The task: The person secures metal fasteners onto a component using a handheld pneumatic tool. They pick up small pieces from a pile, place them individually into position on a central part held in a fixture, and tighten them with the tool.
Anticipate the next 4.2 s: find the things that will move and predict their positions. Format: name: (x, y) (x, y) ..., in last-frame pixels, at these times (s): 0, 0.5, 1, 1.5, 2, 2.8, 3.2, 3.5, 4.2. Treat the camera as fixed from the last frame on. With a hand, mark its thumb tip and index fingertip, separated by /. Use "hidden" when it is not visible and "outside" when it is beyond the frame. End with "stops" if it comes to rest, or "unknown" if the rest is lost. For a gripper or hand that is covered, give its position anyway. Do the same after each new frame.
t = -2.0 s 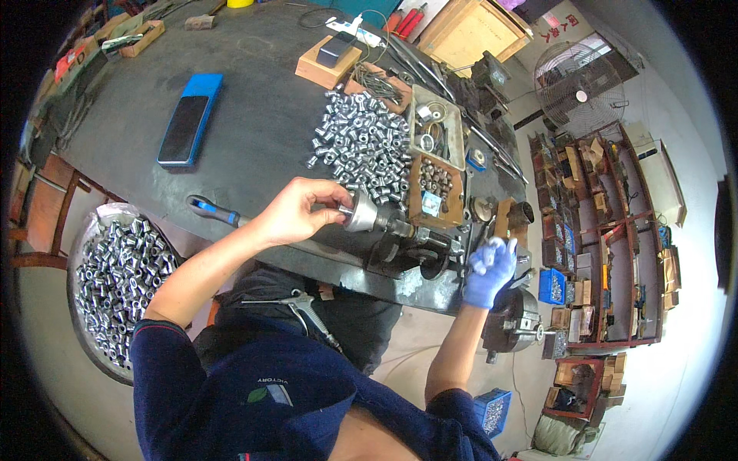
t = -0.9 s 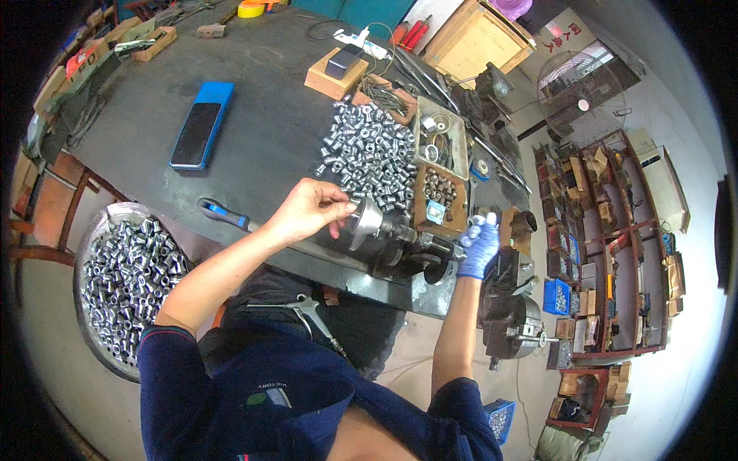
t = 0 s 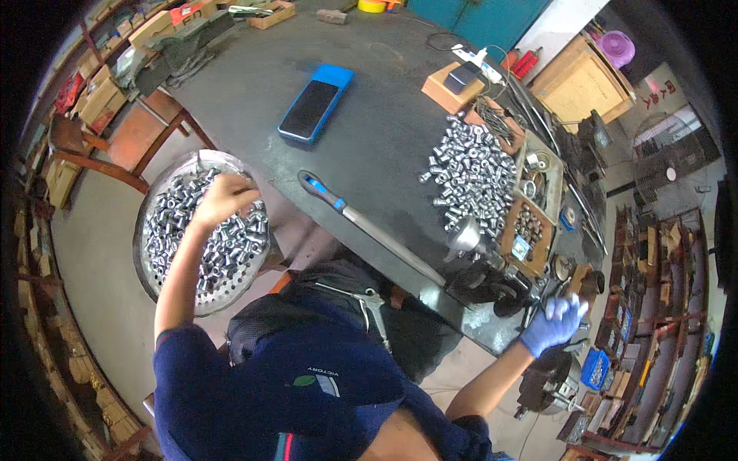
hand crank of the bench spindle: (542, 309) (520, 306) (517, 315) (516, 318) (524, 322) (526, 321) (541, 286) (524, 292) (522, 303)
small silver metal fitting: hidden hidden (435, 209) (454, 225) stops
left hand: (256, 198)/(252, 198) (404, 198)/(406, 185) (434, 216)/(439, 207) (451, 230)/(458, 222) (456, 218)/(456, 223) (456, 221)/(457, 221) (454, 223)/(451, 221) stops
right hand: (587, 308)/(574, 302) (539, 304)/(531, 302) (541, 313)/(529, 304) (544, 321)/(529, 317) (561, 326)/(544, 320) (564, 325)/(548, 318) (581, 276)/(567, 276) (544, 285)/(533, 282) (539, 296)/(531, 292)

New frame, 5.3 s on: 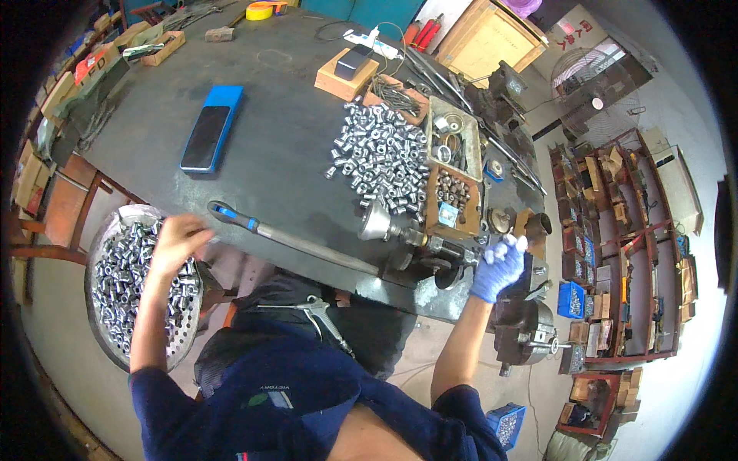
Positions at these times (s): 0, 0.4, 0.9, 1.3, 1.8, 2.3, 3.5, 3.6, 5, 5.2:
hand crank of the bench spindle: (484, 257) (464, 291) (464, 280) (463, 278) (479, 284) (470, 251) (474, 245) (478, 246) (460, 275) (464, 280)
small silver metal fitting: hidden hidden (333, 179) (363, 218) (361, 219) (362, 217) (327, 213) (290, 215) hidden hidden
left hand: (210, 235)/(209, 237) (230, 211)/(228, 207) (334, 187)/(337, 177) (358, 218)/(364, 210) (357, 229)/(365, 212) (360, 225)/(366, 210) (327, 202)/(325, 205) (291, 204)/(289, 207) (355, 221)/(361, 212) (358, 220)/(365, 211)
right hand: (521, 243)/(511, 245) (494, 288)/(482, 289) (484, 272)/(472, 274) (486, 271)/(473, 272) (524, 274)/(501, 274) (486, 235)/(477, 234) (499, 227)/(490, 230) (510, 229)/(500, 230) (481, 268)/(473, 266) (484, 271)/(473, 274)

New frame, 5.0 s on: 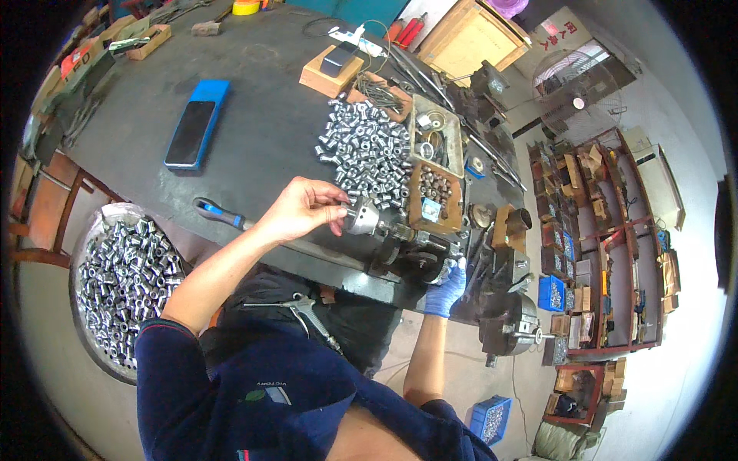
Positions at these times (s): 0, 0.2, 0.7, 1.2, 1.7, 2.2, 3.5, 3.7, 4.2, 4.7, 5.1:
hand crank of the bench spindle: (445, 270) (449, 274) (469, 249) (453, 253) (468, 278) (467, 244) (447, 273) (450, 274) (471, 255) (454, 260) (471, 251)
small silver metal fitting: (349, 211) (354, 210) (351, 212) (353, 212) (349, 211) (247, 219) hidden hidden hidden hidden hidden
small silver metal fitting: hidden hidden hidden hidden hidden hidden (339, 206) (354, 210) stops
left hand: (346, 215)/(351, 206) (348, 215)/(355, 205) (347, 222)/(355, 206) (352, 215)/(356, 207) (350, 204)/(350, 209) (244, 212)/(242, 214) (330, 204)/(335, 194) (349, 214)/(356, 205) (346, 220)/(356, 207) (348, 219)/(355, 206) (353, 207)/(349, 213)
right hand: (466, 263)/(458, 260) (469, 266)/(458, 268) (512, 232)/(494, 234) (463, 240)/(451, 236) (505, 273)/(491, 272) (502, 228)/(489, 230) (465, 264)/(455, 258) (469, 265)/(459, 265) (514, 236)/(496, 239) (461, 242)/(447, 236) (510, 236)/(495, 235)

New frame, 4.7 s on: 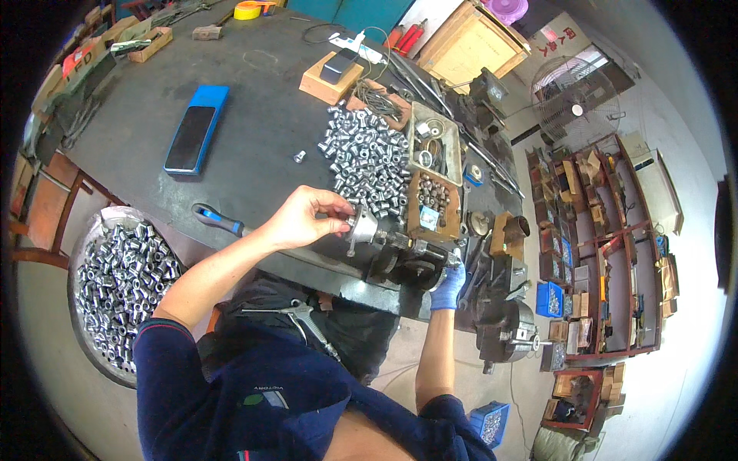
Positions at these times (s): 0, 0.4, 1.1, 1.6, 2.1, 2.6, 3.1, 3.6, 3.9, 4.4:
hand crank of the bench spindle: (449, 265) (466, 256) (459, 253) (443, 279) (441, 279) (443, 282) (460, 249) (452, 258) (466, 258) (453, 252)
small silver metal fitting: (349, 221) (349, 216) (234, 225) hidden hidden hidden hidden hidden hidden hidden
small silver metal fitting: (300, 157) (300, 157) (300, 157) (300, 157) (306, 173) (347, 217) (346, 219) (352, 220) (348, 216) (341, 220)
left hand: (343, 227)/(349, 214) (347, 215)/(344, 221) (229, 222)/(230, 221) (218, 199)/(210, 188) (307, 180)/(308, 174) (346, 223)/(353, 213) (347, 227)/(352, 213) (348, 225)/(352, 215) (348, 213)/(344, 222) (337, 211)/(334, 215)
right hand: (455, 247)/(442, 242) (504, 241)/(490, 241) (501, 234)/(485, 237) (465, 269)/(455, 272) (460, 270)/(450, 271) (467, 274)/(454, 277) (498, 230)/(483, 233) (460, 238)/(450, 237) (504, 242)/(492, 242) (466, 236)/(458, 240)

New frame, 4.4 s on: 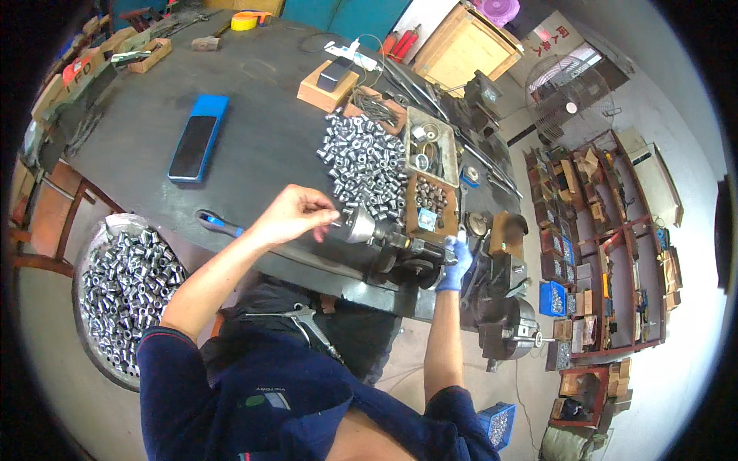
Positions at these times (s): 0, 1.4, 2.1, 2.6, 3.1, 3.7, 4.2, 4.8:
hand crank of the bench spindle: (450, 252) (441, 279) (446, 287) (454, 246) (448, 255) (443, 283) (462, 281) (444, 265)
small silver metal fitting: hidden (321, 184) (345, 222) (346, 223) (348, 220) (342, 223) (175, 250) hidden
left hand: (333, 215)/(331, 219) (317, 192)/(320, 182) (340, 229)/(349, 218) (339, 233)/(347, 217) (346, 226)/(348, 218) (338, 218)/(339, 220) (168, 254)/(167, 251) (331, 192)/(332, 189)
right hand: (463, 236)/(455, 240) (461, 270)/(450, 267) (475, 280)/(458, 282) (485, 226)/(469, 231) (461, 237)/(451, 239) (469, 272)/(455, 269) (504, 271)/(490, 273) (455, 258)/(446, 256)

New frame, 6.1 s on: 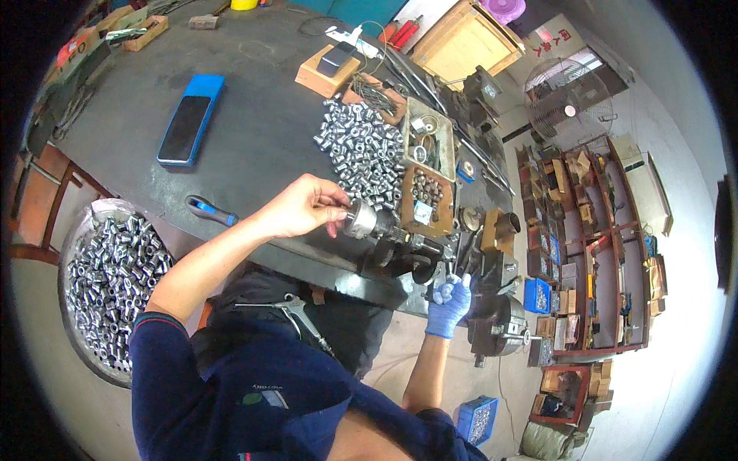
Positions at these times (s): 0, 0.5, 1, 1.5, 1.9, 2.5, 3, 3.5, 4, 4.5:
hand crank of the bench spindle: (443, 286) (441, 283) (451, 242) (439, 262) (461, 260) (453, 242) (438, 270) (438, 275) (437, 279) (455, 280)
small silver metal fitting: (348, 214) (348, 212) (348, 215) (347, 214) (344, 212) (269, 208) hidden hidden hidden hidden
small silver metal fitting: hidden hidden hidden hidden hidden hidden hidden (324, 186) (347, 212) (344, 214)
left hand: (344, 215)/(349, 211) (343, 217)/(350, 212) (341, 223)/(350, 207) (345, 220)/(349, 212) (346, 206)/(337, 220) (266, 201)/(266, 202) (256, 209)/(257, 196) (320, 194)/(323, 184) (341, 218)/(349, 206) (345, 208)/(348, 208)
right hand: (471, 278)/(454, 278) (471, 275)/(455, 276) (483, 223)/(467, 226) (449, 243)/(441, 240) (501, 250)/(488, 249) (488, 225)/(475, 227) (451, 265)/(444, 258) (455, 264)/(445, 268) (460, 268)/(447, 271) (493, 271)/(475, 269)

